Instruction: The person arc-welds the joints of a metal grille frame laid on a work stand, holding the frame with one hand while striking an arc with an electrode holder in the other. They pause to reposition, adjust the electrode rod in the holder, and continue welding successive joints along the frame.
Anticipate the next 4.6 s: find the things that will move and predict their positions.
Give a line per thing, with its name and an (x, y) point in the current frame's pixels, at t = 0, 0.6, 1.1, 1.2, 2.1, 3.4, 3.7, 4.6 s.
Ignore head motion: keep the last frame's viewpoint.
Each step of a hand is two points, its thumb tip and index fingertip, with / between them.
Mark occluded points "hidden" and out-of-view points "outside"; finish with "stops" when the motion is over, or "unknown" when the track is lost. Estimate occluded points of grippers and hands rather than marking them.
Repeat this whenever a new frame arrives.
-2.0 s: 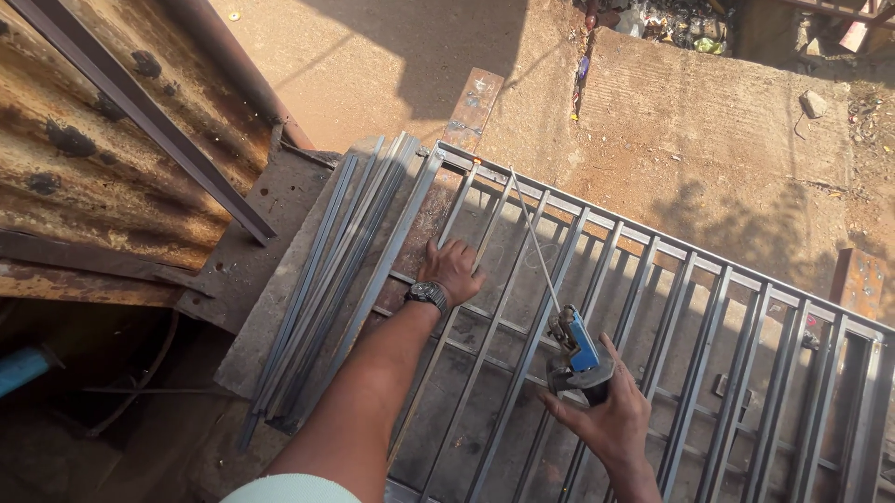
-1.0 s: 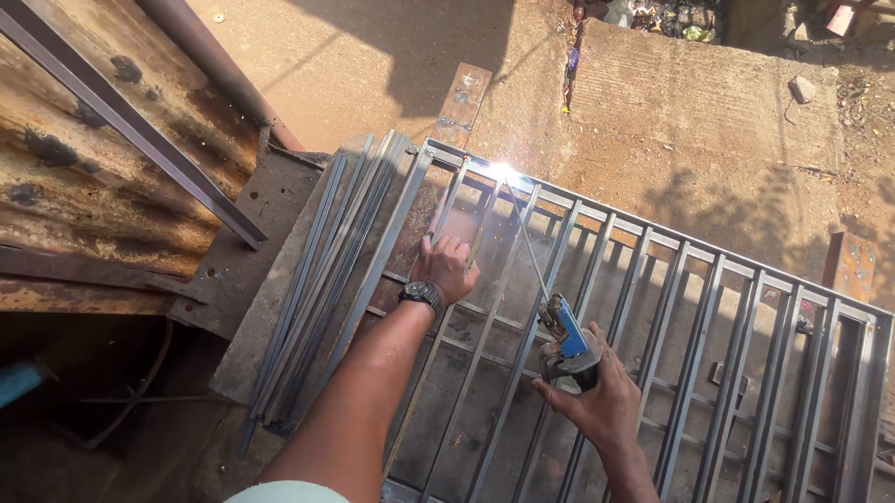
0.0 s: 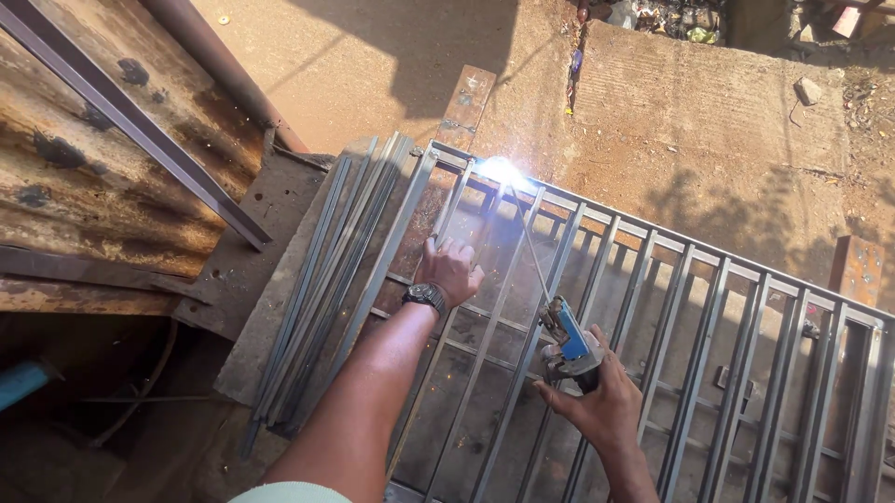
blue electrode holder with welding rod: (573, 347) (573, 346) (574, 345) (574, 346) (611, 344) (637, 344) (626, 333) (616, 333)
left hand: (477, 268)/(469, 257) (477, 270)/(468, 260) (478, 272)/(468, 261) (477, 271)/(467, 262) (477, 267)/(468, 258) (510, 267)/(504, 265) stops
right hand: (537, 386)/(596, 326) (536, 386)/(596, 327) (538, 385)/(595, 330) (537, 385)/(595, 329) (561, 381)/(613, 332) (580, 386)/(627, 350) (571, 375)/(616, 344) (563, 371)/(611, 328)

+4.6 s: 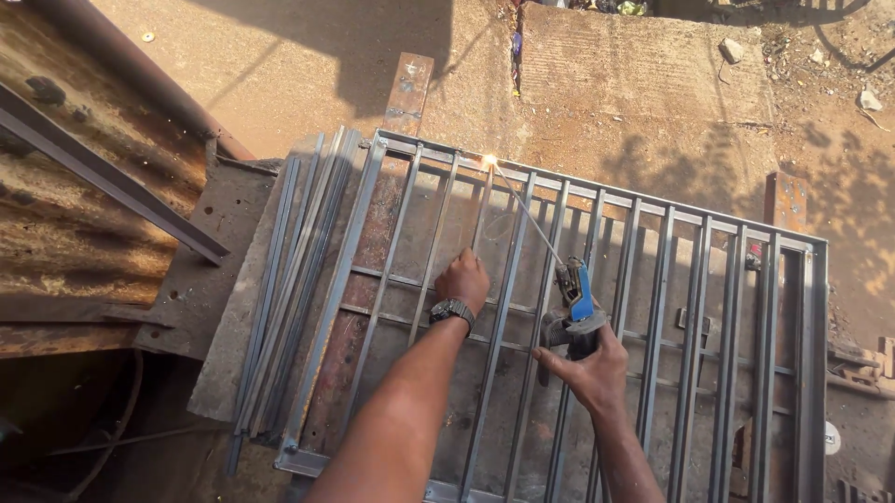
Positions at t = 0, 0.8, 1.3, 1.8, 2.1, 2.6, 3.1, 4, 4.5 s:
blue electrode holder with welding rod: (582, 309) (579, 311) (577, 311) (578, 311) (579, 312) (578, 313) (605, 321) (639, 335) (614, 325)
left hand: (479, 259)/(472, 260) (478, 263)/(469, 258) (476, 262)/(469, 263) (476, 264)/(469, 261) (479, 262)/(466, 243) (515, 280)/(495, 244) (514, 306)/(496, 272) (509, 299)/(493, 274) (504, 299)/(491, 274)
right hand: (537, 352)/(577, 304) (532, 354)/(575, 303) (531, 352)/(575, 299) (531, 352)/(570, 312) (532, 353)/(576, 302) (532, 356)/(572, 312) (556, 359)/(597, 314) (585, 375)/(625, 334) (566, 367)/(604, 334)

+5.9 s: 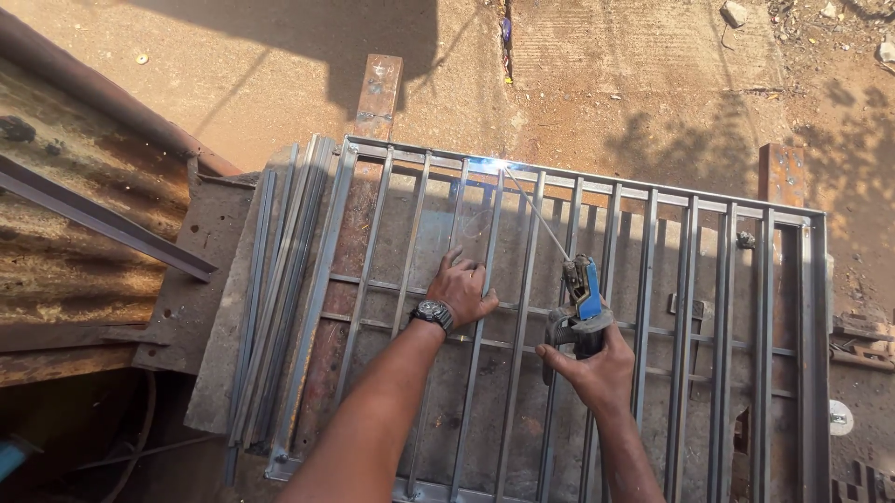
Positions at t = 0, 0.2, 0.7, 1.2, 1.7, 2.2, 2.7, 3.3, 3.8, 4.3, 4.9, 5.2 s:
blue electrode holder with welding rod: (589, 307) (589, 307) (589, 305) (624, 323) (816, 432) (782, 319) (703, 310) (667, 298) stops
left hand: (492, 292)/(479, 279) (492, 292)/(479, 277) (491, 291)/(477, 281) (492, 290)/(478, 272) (516, 270)/(509, 238) (543, 273)/(521, 258) (545, 275)/(524, 260) (548, 280)/(526, 264) stops
right hand: (539, 349)/(583, 307) (539, 348)/(581, 309) (541, 346)/(583, 305) (566, 354)/(605, 324) (749, 444)/(788, 404) (718, 354)/(754, 316) (651, 361)/(683, 322) (621, 348)/(653, 313) (617, 347)/(652, 310) (620, 345)/(650, 311) (624, 339)/(653, 312) (625, 340)/(650, 310)

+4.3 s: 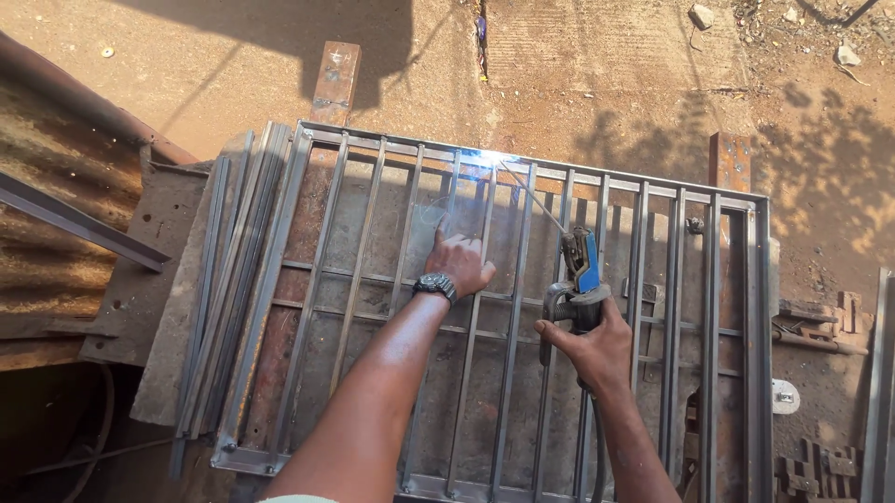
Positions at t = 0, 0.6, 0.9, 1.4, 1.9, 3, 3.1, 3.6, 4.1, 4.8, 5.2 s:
blue electrode holder with welding rod: (586, 282) (590, 280) (590, 279) (662, 289) (704, 277) (624, 282) stops
left hand: (491, 265)/(475, 253) (488, 264)/(473, 254) (489, 264)/(472, 253) (484, 257)/(468, 245) (518, 245)/(501, 218) (517, 258)/(500, 254) (517, 259)/(500, 255) (516, 260)/(500, 256) (516, 260)/(501, 256) (515, 260)/(500, 254) (516, 257)/(502, 215)
right hand: (541, 326)/(573, 294) (546, 321)/(577, 295) (546, 321)/(574, 293) (617, 322)/(640, 289) (662, 309)/(683, 279) (581, 326)/(609, 302) (578, 326)/(605, 300) (576, 325)/(604, 301) (575, 325)/(605, 297) (580, 322)/(606, 297) (582, 320)/(608, 295)

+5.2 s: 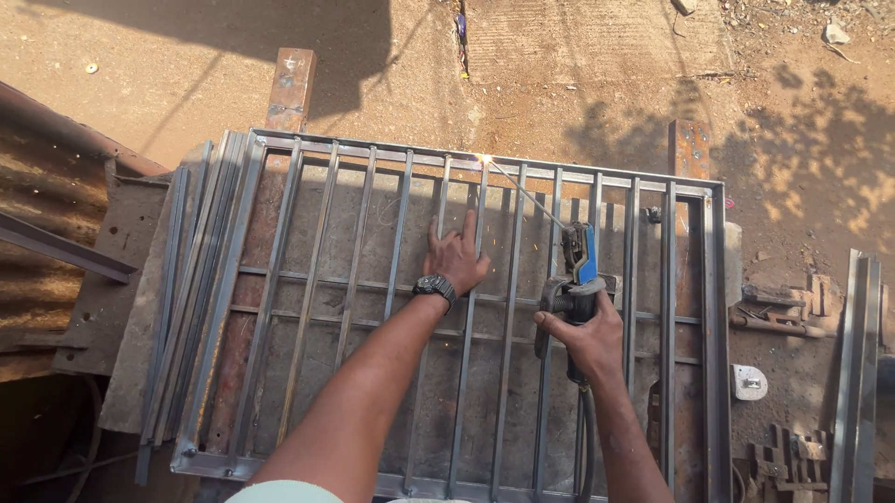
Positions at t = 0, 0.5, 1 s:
blue electrode holder with welding rod: (582, 275) (754, 269) (689, 272)
left hand: (483, 255)/(468, 214) (496, 243)/(496, 211) (524, 248)/(508, 241)
right hand: (540, 315)/(568, 290) (689, 304)/(715, 266) (636, 310)/(666, 275)

